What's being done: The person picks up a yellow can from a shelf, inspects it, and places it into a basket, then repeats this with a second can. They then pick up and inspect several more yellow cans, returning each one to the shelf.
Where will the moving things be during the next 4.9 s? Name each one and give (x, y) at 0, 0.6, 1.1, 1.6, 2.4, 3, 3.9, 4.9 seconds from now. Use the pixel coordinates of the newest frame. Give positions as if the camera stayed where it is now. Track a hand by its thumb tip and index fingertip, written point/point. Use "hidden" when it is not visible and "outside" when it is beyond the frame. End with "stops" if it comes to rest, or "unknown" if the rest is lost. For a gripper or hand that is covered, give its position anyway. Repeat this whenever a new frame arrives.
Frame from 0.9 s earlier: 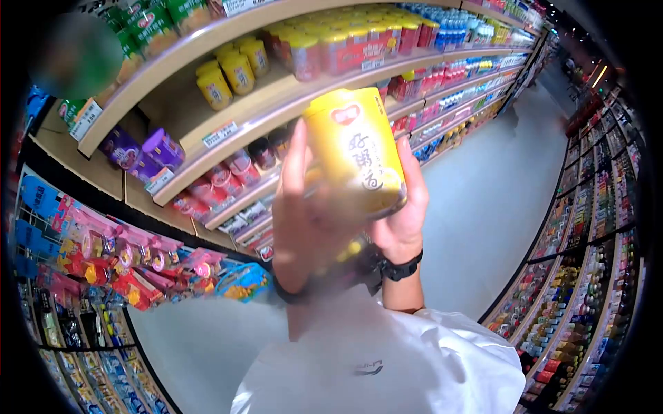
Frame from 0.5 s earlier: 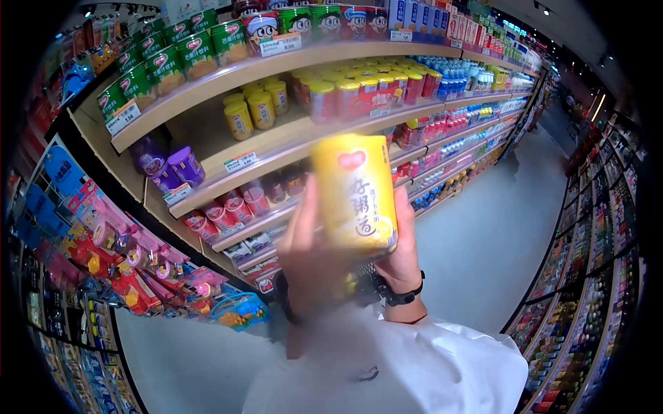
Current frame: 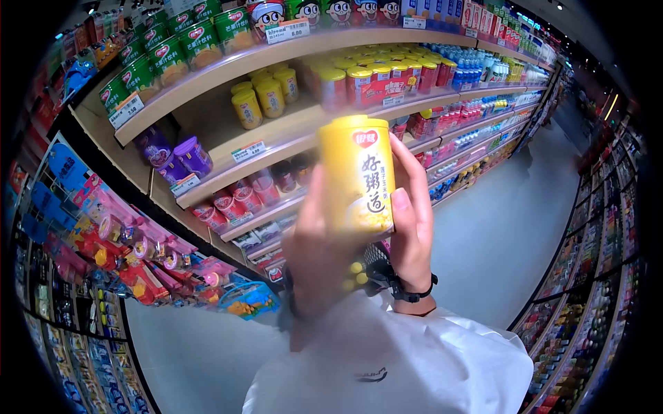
yellow congee can: (357, 176) (374, 182) (374, 197) (392, 214) (288, 256) (263, 233) (300, 84) (299, 88)
left hand: (366, 218)/(314, 169) (376, 221)/(352, 182) (363, 235)/(350, 198) (374, 275)/(349, 204) (295, 280)/(292, 235) (298, 246)/(267, 217) (320, 88)/(299, 89) (301, 98)/(292, 97)
right hand: (397, 195)/(393, 135) (377, 216)/(387, 153) (394, 232)/(378, 173) (366, 250)/(426, 188) (300, 290)/(312, 241) (290, 268)/(297, 214) (314, 105)/(315, 94) (289, 92)/(294, 90)

